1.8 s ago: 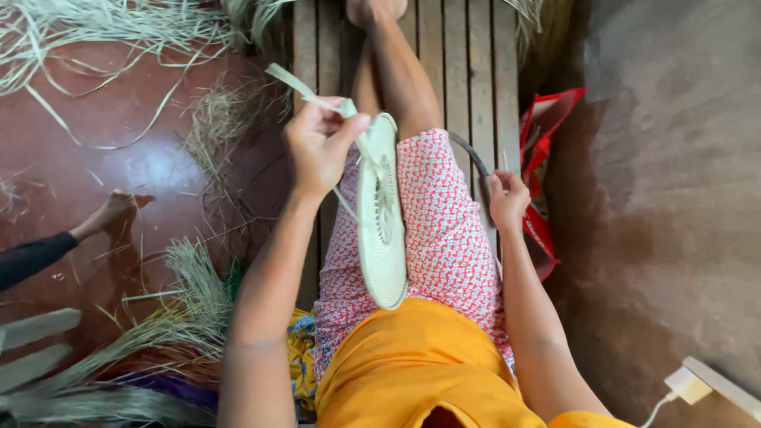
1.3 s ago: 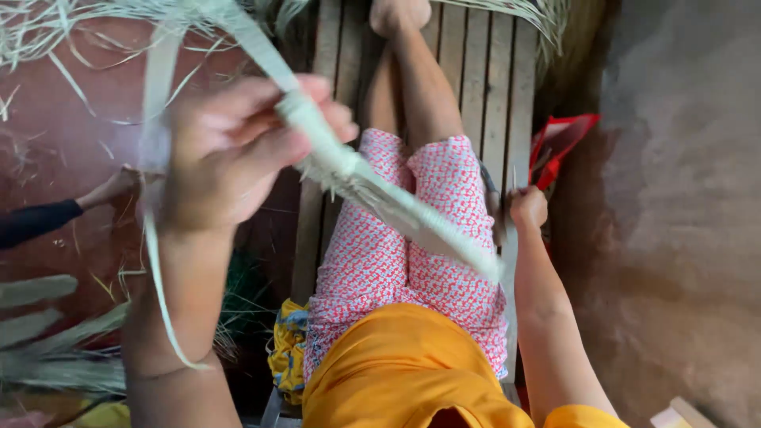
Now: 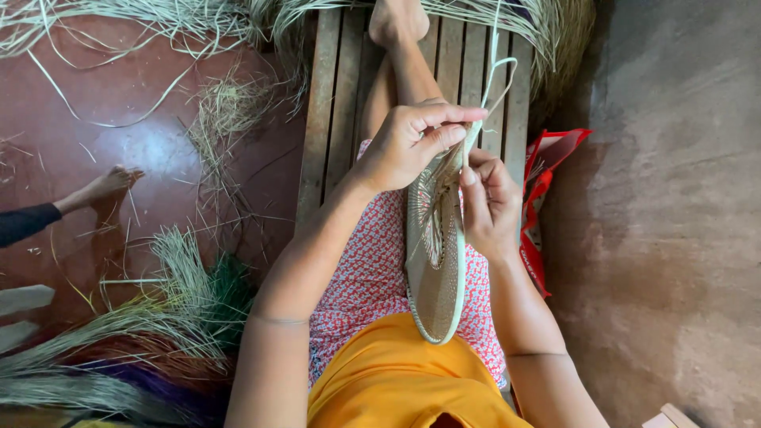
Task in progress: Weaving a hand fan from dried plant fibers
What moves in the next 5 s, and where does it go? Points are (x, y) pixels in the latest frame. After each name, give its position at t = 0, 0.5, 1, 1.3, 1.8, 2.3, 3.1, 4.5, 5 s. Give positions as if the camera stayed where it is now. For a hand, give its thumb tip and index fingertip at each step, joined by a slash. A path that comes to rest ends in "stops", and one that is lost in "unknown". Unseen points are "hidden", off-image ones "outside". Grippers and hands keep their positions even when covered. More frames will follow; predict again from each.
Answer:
woven straw hand fan: (436, 238) (437, 238) (436, 240) (433, 241) (431, 241) (430, 242) (385, 222) (389, 225) (367, 215)
thin wooden pick: (466, 178) (472, 185) (469, 179) (466, 173) (466, 191) (467, 195) (373, 155) hidden (337, 145)
knife with brown handle: hidden hidden hidden hidden hidden hidden (482, 191) (506, 102) (544, 206)
pale fiber strand offcut: hidden hidden hidden hidden hidden hidden hidden (522, 15) (558, 120)
left hand: (468, 132)/(483, 114) (471, 129)/(488, 114) (472, 135)/(487, 116) (470, 129)/(483, 118) (464, 130)/(476, 124) (460, 129)/(473, 125) (421, 43)/(423, 46) (483, 78)/(474, 95) (344, 28)/outside
right hand: (467, 168)/(469, 191) (472, 162)/(470, 190) (469, 164)/(468, 189) (466, 160)/(468, 177) (467, 172)/(468, 196) (461, 169)/(462, 192) (473, 194)/(486, 191) (515, 45)/outside (545, 183)/(543, 167)

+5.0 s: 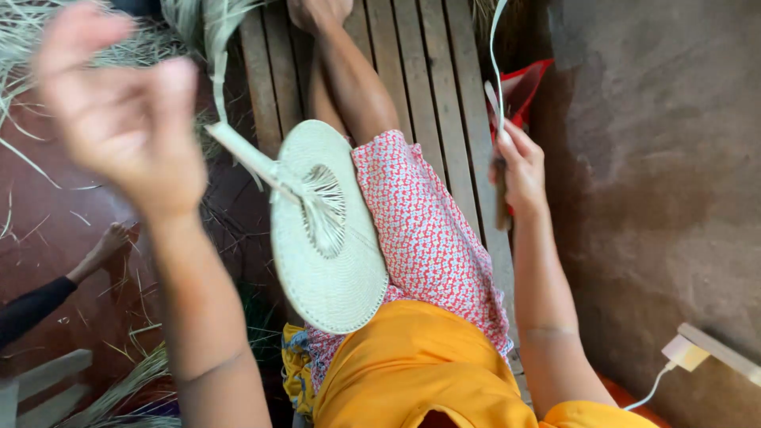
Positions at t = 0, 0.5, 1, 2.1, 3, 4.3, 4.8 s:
woven straw hand fan: (323, 220) (323, 220) (323, 220) (323, 220) (329, 220) (380, 242) (389, 235)
thin wooden pick: (252, 164) (252, 164) (252, 164) (252, 164) (267, 166) (377, 180) (382, 183)
knife with brown handle: (499, 160) (550, 295) (561, 306) (544, 254) hidden hidden hidden
pale fiber strand offcut: (495, 65) (519, 255) hidden hidden hidden hidden hidden
left hand: (170, 54)/(103, 27) (105, 165)/(83, 159) (101, 175)/(83, 170) (133, 180)/(117, 177) (244, 156)/(243, 126) (324, 118)/(341, 103) (358, 287)/(362, 276)
right hand: (498, 135)/(495, 118) (534, 274)/(524, 272) (543, 279)/(534, 278) (541, 243)/(542, 231) (408, 114)/(408, 114) (374, 149)/(390, 156) (365, 155)/(380, 165)

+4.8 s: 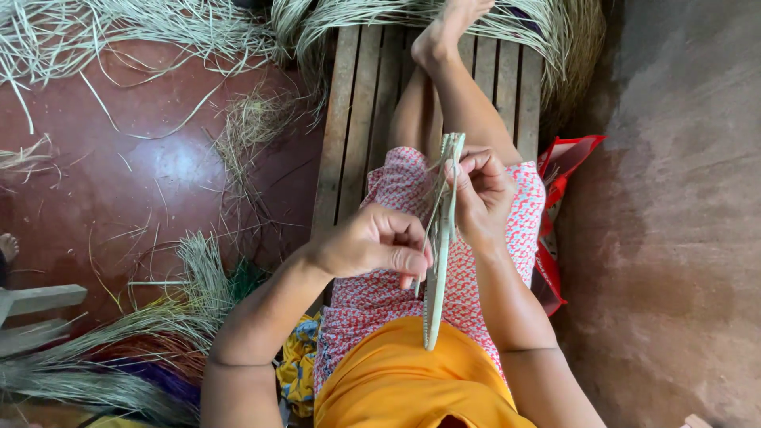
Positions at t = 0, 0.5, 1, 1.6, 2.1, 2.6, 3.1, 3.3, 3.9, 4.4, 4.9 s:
thin wooden pick: (468, 189) (473, 193) (484, 194) (481, 201) (466, 204) (459, 204) hidden hidden hidden hidden hidden
left hand: (425, 270)/(428, 263) (473, 127)/(467, 143) (498, 108)/(489, 120) (491, 112)/(481, 124) (457, 135)/(459, 141) (444, 135)/(447, 140) (440, 138)/(443, 143) (439, 138)/(441, 144) (451, 89)/(460, 65) (488, 120)/(484, 120) (455, 157)/(456, 147)
right hand: (450, 163)/(459, 176) (472, 171)/(478, 182) (480, 171)/(487, 182) (476, 176)/(481, 186) (460, 176)/(465, 185) (449, 177)/(456, 185) (447, 176)/(455, 184) (446, 172)/(453, 182) (444, 164)/(453, 178) (442, 163)/(453, 172) (449, 159)/(452, 169)

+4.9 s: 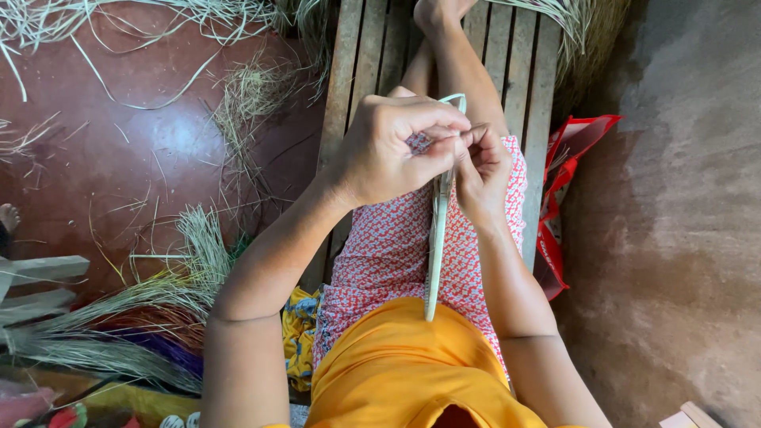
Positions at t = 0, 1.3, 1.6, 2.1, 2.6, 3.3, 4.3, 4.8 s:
left hand: (465, 139)/(467, 128) (460, 172)/(450, 141) (460, 108)/(444, 91) (466, 102)/(449, 81) (465, 104)/(447, 79) (446, 47)/(462, 47) (461, 122)/(451, 123) (460, 132)/(449, 123)
right hand: (457, 140)/(460, 151) (454, 134)/(459, 147) (449, 137)/(458, 152) (451, 140)/(459, 151) (452, 142)/(461, 158) (454, 163)/(460, 174) (464, 168)/(467, 178) (465, 163)/(471, 178)

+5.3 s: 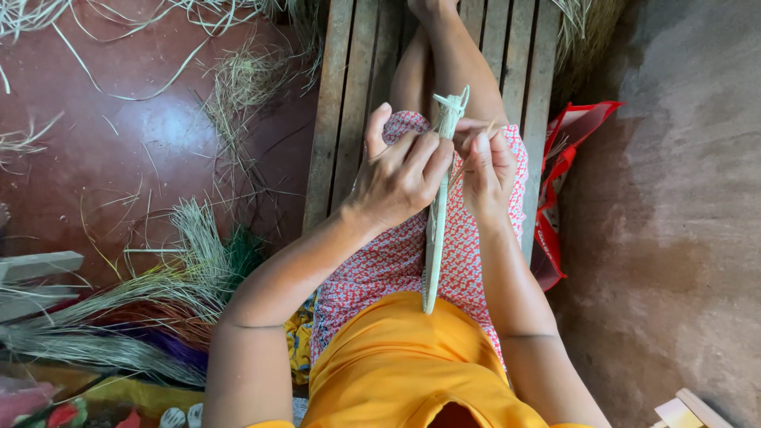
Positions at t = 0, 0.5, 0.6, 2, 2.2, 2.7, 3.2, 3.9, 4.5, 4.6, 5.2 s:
thin wooden pick: (484, 143) (464, 132) (462, 132) (471, 131) (472, 130) (475, 130) (471, 132) (471, 134) (468, 134) (467, 134) (461, 135)
left hand: (441, 147)/(443, 148) (446, 147)/(441, 152) (445, 151)/(439, 157) (459, 109)/(455, 103) (456, 88)/(455, 88) (460, 90)/(453, 86) (459, 99)/(448, 94) (451, 97)/(452, 97) (457, 93)/(451, 93) (451, 93)/(447, 94) (433, 95)/(430, 105)
right hand: (479, 137)/(472, 150) (450, 136)/(449, 142) (448, 137)/(449, 143) (459, 133)/(457, 142) (460, 133)/(457, 143) (463, 133)/(458, 140) (459, 136)/(454, 145) (458, 137)/(455, 147) (455, 136)/(452, 145) (454, 136)/(451, 144) (447, 138)/(445, 146)

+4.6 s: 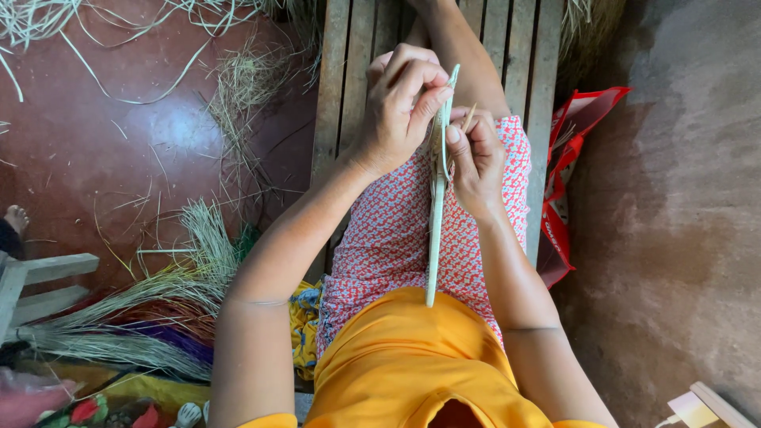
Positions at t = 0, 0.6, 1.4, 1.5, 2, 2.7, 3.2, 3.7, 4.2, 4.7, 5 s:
woven straw hand fan: (436, 208) (433, 207) (433, 205) (433, 206) (437, 204) (436, 207) (432, 206) (433, 218) (438, 215) (439, 223) (441, 224)
thin wooden pick: (465, 127) (459, 128) (460, 129) (460, 130) (470, 131) (477, 137) (471, 141) (519, 127) (499, 71) (505, 77) (504, 125)
left hand: (446, 87)/(443, 87) (428, 89)/(425, 99) (444, 81)/(433, 83) (443, 82)/(431, 88) (420, 111)/(435, 91) (444, 139)/(447, 135) (445, 131)/(443, 140) (455, 139)/(449, 146) (458, 140)/(454, 165) (465, 133)/(459, 153) (456, 143)/(460, 144)
right hand: (452, 130)/(449, 139) (445, 132)/(443, 140) (446, 133)/(445, 143) (446, 135)/(442, 141) (457, 135)/(453, 144) (464, 140)/(455, 142) (456, 145)/(451, 159) (515, 113)/(488, 115) (481, 83)/(474, 90) (478, 84)/(477, 93) (457, 135)/(476, 93)

